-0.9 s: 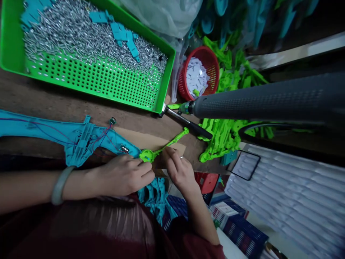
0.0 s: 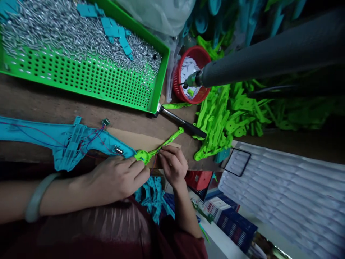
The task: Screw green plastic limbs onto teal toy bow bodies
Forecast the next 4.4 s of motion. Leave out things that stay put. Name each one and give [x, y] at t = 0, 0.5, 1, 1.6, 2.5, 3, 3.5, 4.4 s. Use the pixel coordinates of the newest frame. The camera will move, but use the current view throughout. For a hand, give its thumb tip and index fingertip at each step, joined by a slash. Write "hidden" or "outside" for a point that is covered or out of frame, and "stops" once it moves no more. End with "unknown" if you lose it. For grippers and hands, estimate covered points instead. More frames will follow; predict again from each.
teal toy bow body: [71, 141] [71, 141] [71, 143] [69, 144] [74, 148] [72, 144] [69, 144] [64, 143]
left hand: [141, 174]/[143, 171] [138, 172]/[141, 173] [128, 178]/[135, 174] [125, 155]/[120, 161] [133, 187]/[129, 192] [130, 168]/[121, 174] [123, 173]/[120, 177] [123, 155]/[117, 164]
right hand: [162, 155]/[159, 151] [163, 155]/[157, 149] [161, 152]/[159, 154] [161, 154]/[158, 156] [158, 163]/[153, 156] [154, 161]/[150, 157] [153, 155]/[150, 159] [151, 160]/[147, 157]

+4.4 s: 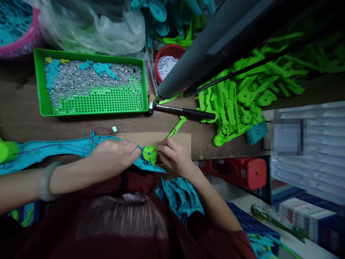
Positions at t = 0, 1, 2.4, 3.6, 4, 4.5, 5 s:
teal toy bow body: [88, 147] [92, 159] [86, 145] [90, 140] [89, 140] [90, 142] [87, 150]
green limb inner half: [168, 137] [168, 139] [170, 138] [168, 127] [166, 131] [166, 133] [164, 135]
translucent plastic blade insert: hidden hidden hidden outside [213, 130] [181, 136] [173, 133]
left hand: [130, 150]/[128, 158] [133, 143]/[128, 150] [139, 151]/[142, 149] [161, 155]/[162, 142] [159, 157]/[162, 142] [154, 165]/[157, 145] [150, 163]/[158, 152]
right hand: [159, 152]/[156, 151] [144, 158]/[138, 152] [143, 163]/[143, 162] outside [206, 143]/[200, 143] [169, 138]/[167, 139] [168, 139]/[180, 126]

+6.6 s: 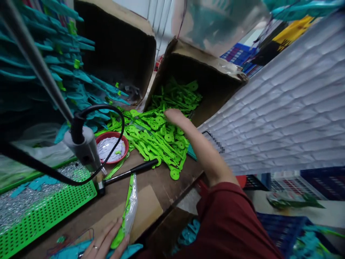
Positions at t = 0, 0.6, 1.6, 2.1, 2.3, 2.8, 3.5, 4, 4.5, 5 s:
teal toy bow body: [59, 255] [59, 255] [59, 255] outside outside outside outside outside outside outside
green limb inner half: hidden [122, 215] [124, 222] [124, 212] [123, 214] [123, 215] hidden hidden hidden hidden
translucent plastic blade insert: [132, 210] [132, 210] [132, 210] [132, 210] [132, 210] [123, 222] [125, 216] [131, 231] [134, 228] [134, 225]
green limb cover half: hidden [120, 253] [127, 234] [126, 221] [123, 218] [122, 217] [125, 216] [127, 223] [130, 219] [130, 218]
right hand: [169, 117]/[168, 115] [149, 212]/[146, 212] outside/[123, 258] outside/[116, 240] outside/[111, 245] outside/[110, 241] [120, 257]/[118, 232] [133, 190]/[134, 189] [137, 192]/[137, 187] [142, 187]/[142, 185]

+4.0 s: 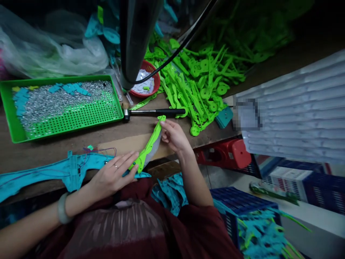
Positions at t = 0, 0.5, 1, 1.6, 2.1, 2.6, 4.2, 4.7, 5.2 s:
teal toy bow body: [73, 168] [68, 170] [69, 166] [69, 166] [70, 167] [76, 166] [67, 167] [67, 167] [83, 169]
translucent plastic blade insert: [154, 149] [156, 149] [157, 147] [153, 150] [155, 153] [156, 142] [119, 147] [119, 147] [139, 147]
green limb cover half: [150, 144] [154, 141] [154, 141] [154, 141] [153, 146] [152, 138] [114, 147] [114, 147] [134, 146]
gray electric screwdriver: [139, 36] [139, 36] [139, 36] [139, 36] [139, 36] [139, 36] [150, 55] [149, 55] [138, 67]
left hand: [133, 176]/[137, 169] [154, 151]/[152, 151] [148, 158]/[142, 157] [147, 157]/[145, 157] [147, 159]/[144, 156] [156, 147]/[150, 151] [89, 116]/[87, 122] [82, 106]/[93, 103] [125, 172]/[132, 159]
right hand: [160, 121]/[158, 125] [164, 124]/[161, 123] [171, 121]/[167, 123] [152, 146]/[149, 149] [174, 122]/[167, 128] [166, 119]/[164, 124] [93, 87]/[93, 81] [90, 65]/[103, 53] [84, 76]/[97, 68]

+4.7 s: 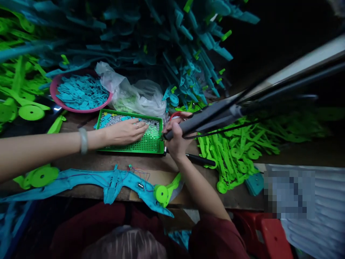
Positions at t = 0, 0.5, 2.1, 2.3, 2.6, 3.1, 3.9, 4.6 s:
translucent plastic blade insert: [177, 189] [175, 188] [178, 185] [177, 184] [175, 180] [171, 179] [174, 178] [175, 180]
green limb cover half: [172, 186] [170, 185] [174, 181] [174, 180] [172, 175] [168, 176] [171, 175] [173, 175]
gray electric screwdriver: [204, 119] [186, 121] hidden [213, 227] [205, 200] [193, 120] [240, 171] [229, 190]
left hand: [140, 136]/[147, 135] [156, 209]/[164, 197] [157, 201]/[166, 193] [157, 202]/[166, 192] [156, 195]/[164, 185] [155, 195]/[164, 185] [155, 203]/[165, 191] [155, 203]/[165, 191]
right hand: [172, 122]/[180, 116] [161, 124]/[167, 119] unknown

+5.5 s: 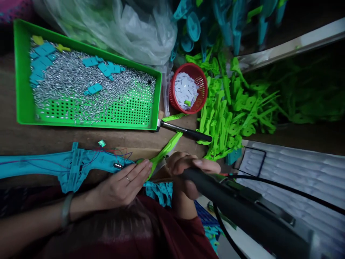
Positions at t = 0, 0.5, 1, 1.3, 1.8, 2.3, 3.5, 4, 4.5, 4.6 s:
teal toy bow body: [73, 165] [76, 166] [77, 165] [67, 168] [68, 167] [18, 187] [38, 222] [57, 184] [50, 184] [45, 184]
translucent plastic blade insert: [162, 163] [162, 163] [160, 161] [163, 161] [166, 162] [170, 166] stops
green limb cover half: [162, 153] [158, 159] [157, 156] [160, 157] [163, 157] [165, 161] stops
gray electric screwdriver: [259, 122] [258, 62] [231, 56] [327, 182] [254, 154] [282, 79] [310, 81] stops
small circuit board with wires: [102, 143] [102, 143] [102, 143] [102, 143] [102, 143] hidden hidden hidden [100, 165] [100, 167]
left hand: [139, 184]/[151, 172] [141, 181]/[152, 170] [142, 180]/[154, 170] [135, 186]/[150, 176] [136, 185]/[150, 176] [105, 170]/[121, 157] [76, 195]/[76, 192] [88, 204]/[92, 210] [95, 170]/[95, 168] [93, 172]/[95, 169]

